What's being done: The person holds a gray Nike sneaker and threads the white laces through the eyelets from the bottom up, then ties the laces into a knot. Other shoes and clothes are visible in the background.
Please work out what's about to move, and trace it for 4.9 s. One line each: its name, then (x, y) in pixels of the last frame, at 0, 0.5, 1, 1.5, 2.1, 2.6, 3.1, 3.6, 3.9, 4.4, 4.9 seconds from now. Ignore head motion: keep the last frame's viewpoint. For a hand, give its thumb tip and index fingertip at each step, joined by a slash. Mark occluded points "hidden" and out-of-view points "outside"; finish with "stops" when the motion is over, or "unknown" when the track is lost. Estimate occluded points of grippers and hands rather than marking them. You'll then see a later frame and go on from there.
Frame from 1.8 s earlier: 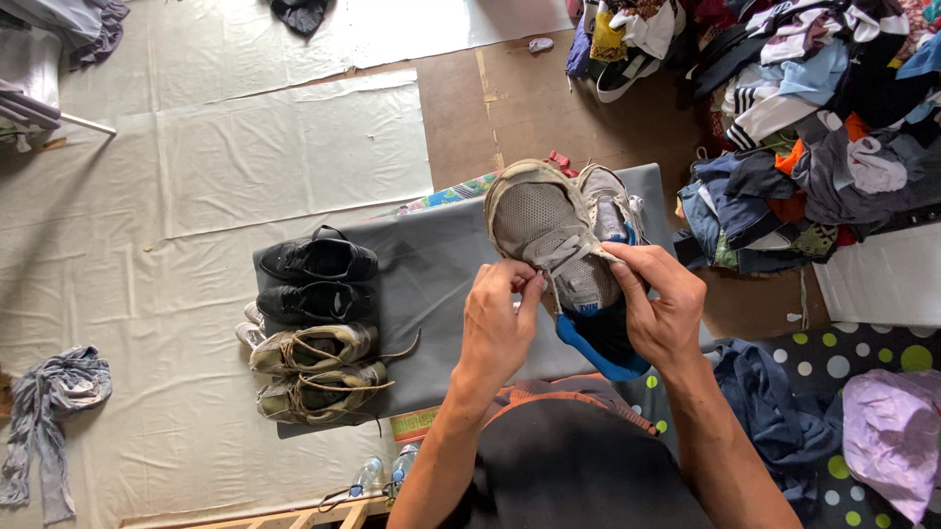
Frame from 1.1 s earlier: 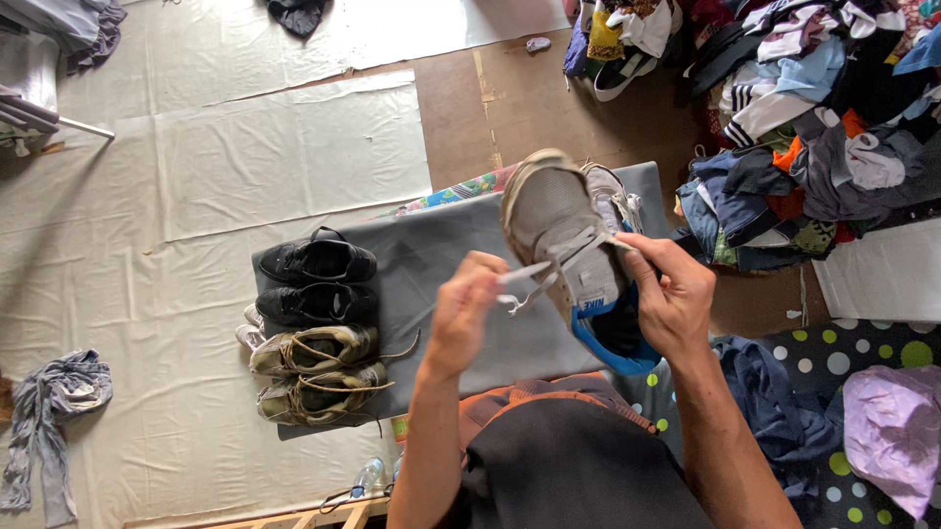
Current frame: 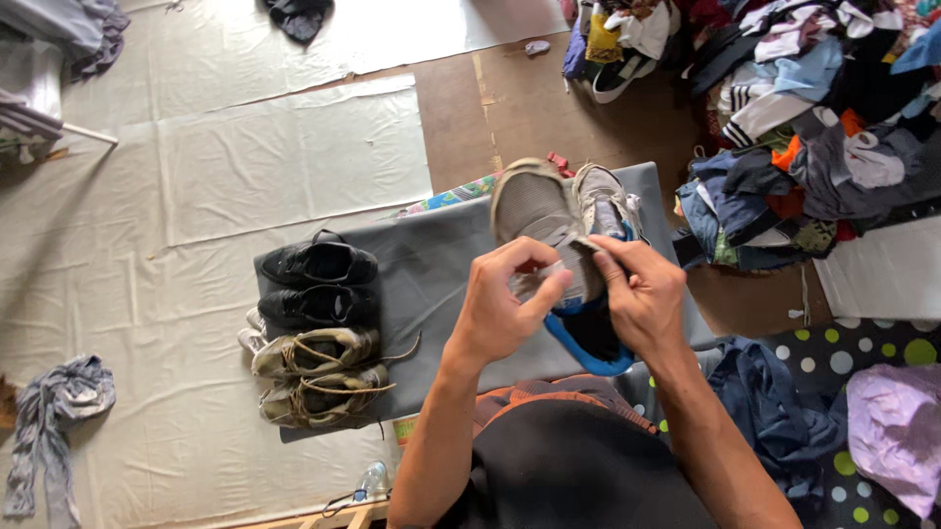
gray and blue Nike sneaker: (559, 257) (558, 270) (551, 270) (549, 271) (530, 258) (531, 259) (528, 257) (521, 254) stops
white shoelace: (559, 247) (548, 251) (549, 253) (549, 249) (537, 249) (537, 251) (540, 245) (528, 248) stops
left hand: (561, 274)/(551, 267) (540, 256)/(538, 236) (548, 273)/(546, 257) (551, 262)/(553, 251) (560, 258)/(556, 249) (554, 258)/(550, 257) (561, 273)/(549, 258) (555, 274)/(550, 265) (545, 271)/(546, 258) (559, 277)/(556, 267) (542, 271)/(542, 261)
right hand: (598, 252)/(594, 234) (590, 260)/(584, 242) (585, 262)/(580, 243) (585, 261)/(581, 243) (587, 257)/(578, 242) (581, 264)/(576, 245) (575, 268)/(577, 236) (573, 270)/(566, 245) (571, 270)/(565, 245) (569, 271)/(563, 247) (564, 279)/(558, 245)

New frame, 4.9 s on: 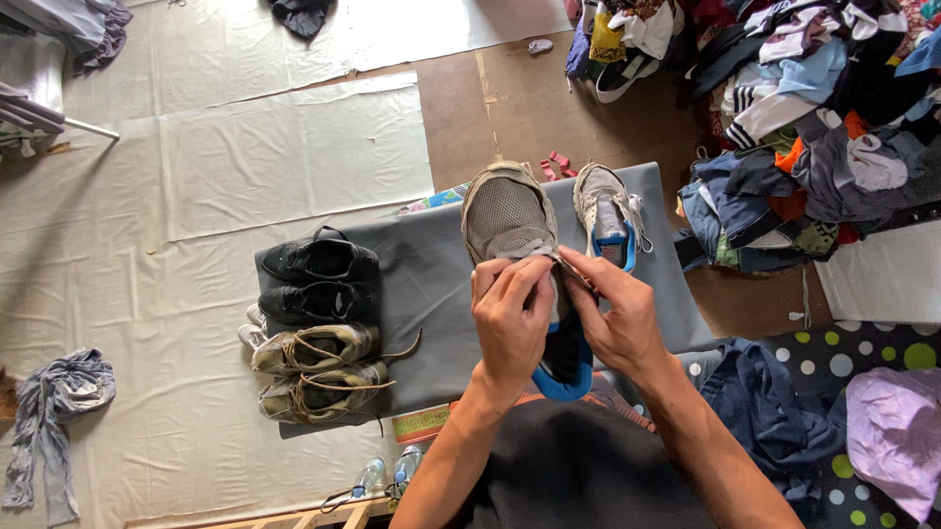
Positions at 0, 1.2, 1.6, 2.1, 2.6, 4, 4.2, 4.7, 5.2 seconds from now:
left hand: (548, 272)/(548, 261) (514, 274)/(500, 279) (506, 276)/(491, 281) (496, 281)/(480, 285) (504, 285)/(486, 291) (487, 284)/(472, 290) (496, 288)/(481, 291) stops
right hand: (570, 279)/(565, 246) (609, 250)/(604, 249) (628, 246)/(631, 249) (589, 273)/(596, 289) (583, 263)/(582, 241) (623, 242)/(614, 249) (593, 258)/(591, 246) (606, 257)/(597, 269) (581, 254)/(575, 257)

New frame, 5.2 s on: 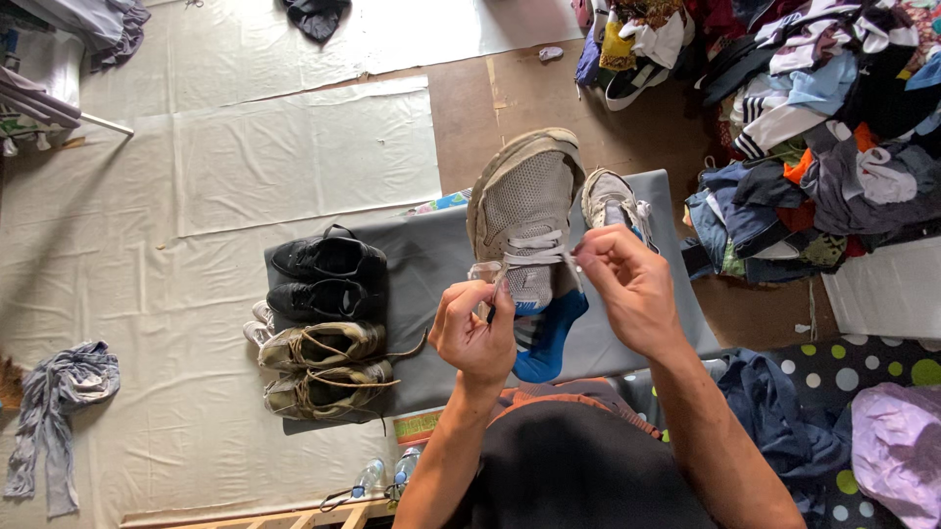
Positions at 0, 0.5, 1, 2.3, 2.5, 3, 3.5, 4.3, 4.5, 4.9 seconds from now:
gray and blue Nike sneaker: (528, 250) (541, 250) (554, 248) (550, 236) (547, 236) (504, 241) (503, 242) (544, 246) stops
white shoelace: (538, 253) (556, 241) (565, 249) (568, 230) (566, 230) (593, 233) (636, 240) (554, 231) stops
left hand: (504, 283)/(488, 287) (512, 281)/(502, 266) (514, 283)/(512, 288) (529, 284)/(489, 258) (537, 278)/(522, 260) (481, 270)/(479, 265) (480, 266)/(481, 263) (520, 278)/(520, 270) (527, 280)/(526, 272) (532, 282)/(529, 274)
right hand: (586, 257)/(580, 260) (582, 257)/(590, 252) (604, 253)/(622, 271) (588, 261)/(605, 271) (588, 261)/(603, 271) (792, 231)/(773, 273) (937, 209)/outside (545, 269)/(549, 258) (548, 269)/(553, 260) (552, 272)/(552, 261)

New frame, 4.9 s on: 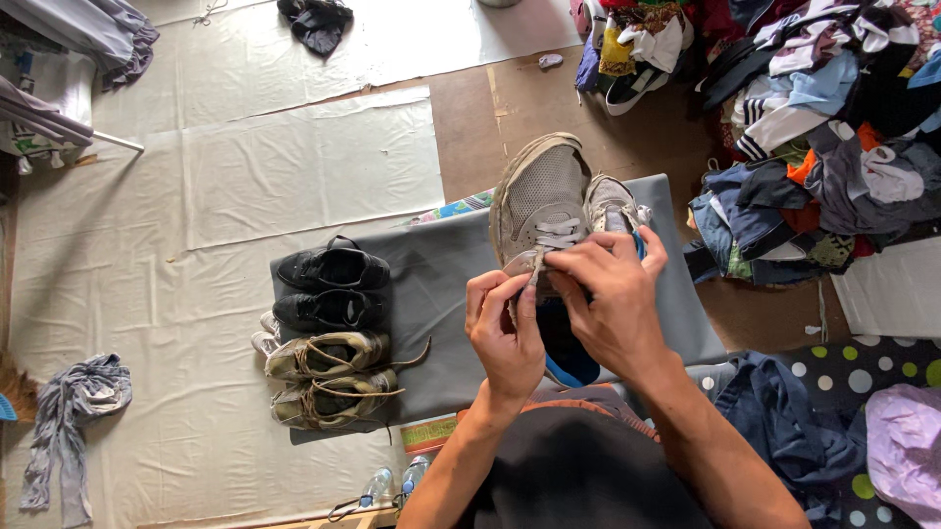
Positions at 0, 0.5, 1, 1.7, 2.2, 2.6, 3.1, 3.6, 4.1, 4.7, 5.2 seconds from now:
gray and blue Nike sneaker: (545, 250) (546, 247) (565, 256) (564, 257) (571, 254) (579, 249) (589, 249) (576, 252) stops
white shoelace: (556, 237) (559, 250) (577, 247) (575, 250) (569, 263) (567, 256) (579, 260) (582, 257) (573, 254) stops
left hand: (532, 286)/(529, 278) (528, 286)/(524, 279) (540, 282)/(540, 265) (550, 273)/(548, 269) (492, 281)/(491, 279) (477, 288)/(479, 268) (473, 300)/(472, 310) (528, 305)/(520, 312) (539, 288)/(526, 284) (546, 315)/(535, 324) (538, 286)/(517, 265)
right hand: (552, 276)/(551, 265) (565, 280)/(595, 230) (613, 256)/(609, 226) (611, 258)/(606, 226) (614, 262)/(627, 221) (618, 259)/(628, 225) (631, 260)/(644, 227) (625, 262)/(646, 225) (620, 263)/(621, 235) stops

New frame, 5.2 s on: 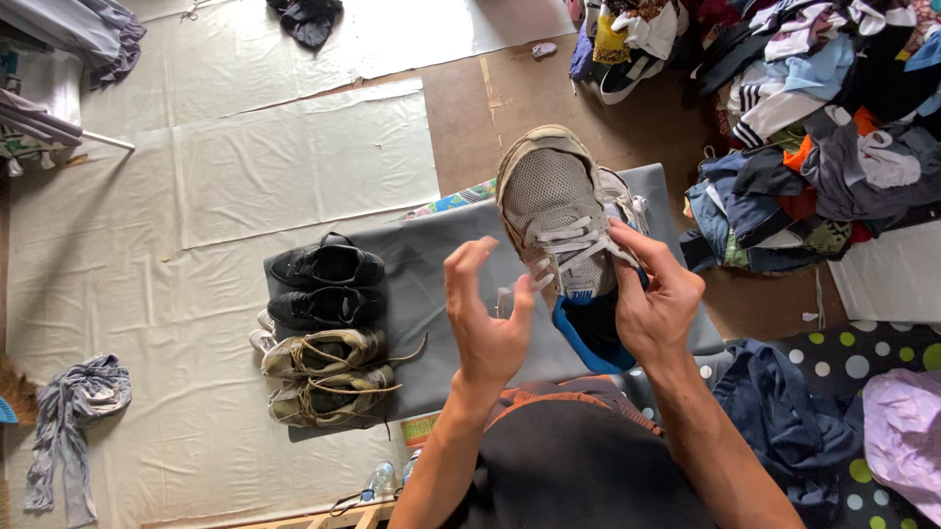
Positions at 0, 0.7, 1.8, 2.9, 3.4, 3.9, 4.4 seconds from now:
gray and blue Nike sneaker: (566, 247) (567, 250) (573, 257) (553, 263) (548, 261) (541, 257) (538, 254)
white shoelace: (569, 247) (569, 250) (541, 263) (556, 245) (548, 243) (540, 243) (537, 236)
left hand: (532, 282)/(510, 260) (528, 286)/(534, 295) (427, 284)/(418, 280) (575, 259)/(573, 246) (575, 261)/(571, 252) (573, 261)/(568, 253) (571, 263)/(557, 243)
right hand: (615, 253)/(613, 227) (619, 254)/(616, 232) (610, 251)/(614, 234) (596, 258)/(592, 243) (590, 256)/(587, 239) stops

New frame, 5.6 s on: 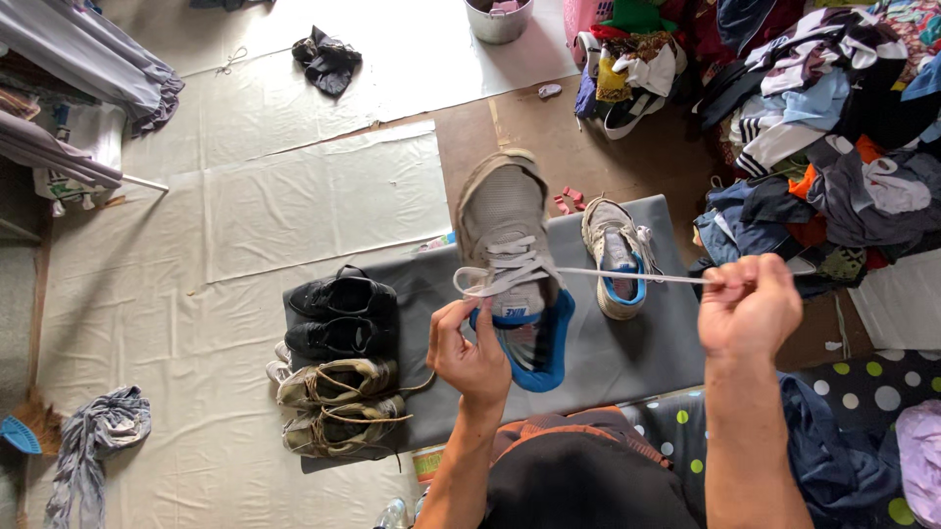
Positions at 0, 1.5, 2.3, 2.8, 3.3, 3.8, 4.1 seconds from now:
gray and blue Nike sneaker: (512, 267) (533, 278) (547, 285) (535, 281) (537, 282) (542, 277) (546, 278)
left hand: (488, 298)/(474, 299) (519, 316)/(505, 313) (525, 316)/(511, 314) (522, 316)/(509, 314) (531, 317)/(516, 316) stops
right hand: (757, 253)/(758, 268) (586, 304)/(581, 285) (588, 274)/(595, 313) (583, 300)/(585, 293) (566, 300)/(572, 293) (568, 293)/(582, 289) (597, 284)/(599, 287)

